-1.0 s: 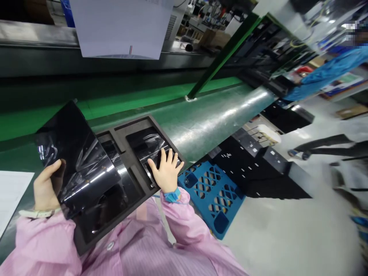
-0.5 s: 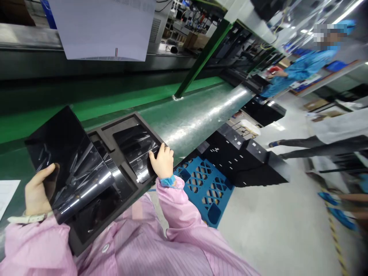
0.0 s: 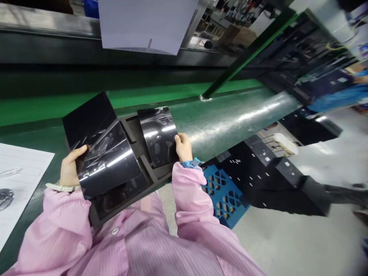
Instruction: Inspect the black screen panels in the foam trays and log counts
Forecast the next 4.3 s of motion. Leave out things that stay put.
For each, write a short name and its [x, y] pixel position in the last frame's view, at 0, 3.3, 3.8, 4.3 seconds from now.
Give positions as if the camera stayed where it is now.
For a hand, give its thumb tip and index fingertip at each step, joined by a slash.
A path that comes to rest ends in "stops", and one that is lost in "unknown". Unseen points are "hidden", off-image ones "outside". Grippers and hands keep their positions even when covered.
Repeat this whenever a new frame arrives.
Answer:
black screen panel with clear film: [159, 136] hidden [136, 137] [136, 137]
right hand: [172, 134]/[174, 136] [144, 151]/[153, 115] [137, 150]/[128, 142] [138, 141]/[134, 144]

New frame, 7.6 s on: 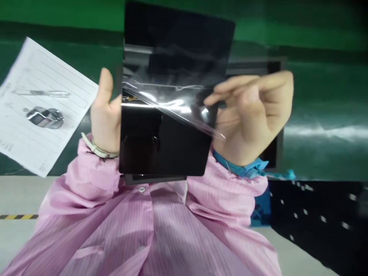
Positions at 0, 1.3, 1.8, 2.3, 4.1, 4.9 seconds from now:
black foam tray: [204, 119] [204, 119] [204, 119] [204, 119] [191, 115] outside
black screen panel with clear film: [171, 96] [196, 97] [197, 97] [162, 111] [158, 118] [158, 118]
left hand: [104, 74]/[113, 72] [109, 96]/[108, 74] [112, 95]/[108, 78] [131, 91]/[133, 90] [100, 155]/[91, 143] [93, 152]/[82, 139]
right hand: [251, 81]/[237, 99] [283, 126]/[262, 120] [279, 122]/[252, 124] [213, 138]/[240, 93] [179, 151]/[175, 148] [109, 66]/[114, 66]

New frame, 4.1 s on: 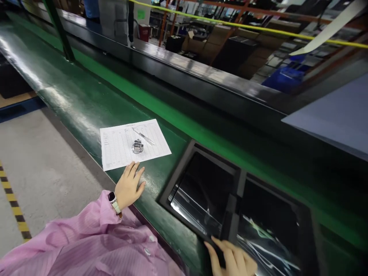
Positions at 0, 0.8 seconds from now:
black foam tray: [237, 211] [228, 131]
right hand: [209, 237]/[207, 230] [187, 143]/[189, 145]

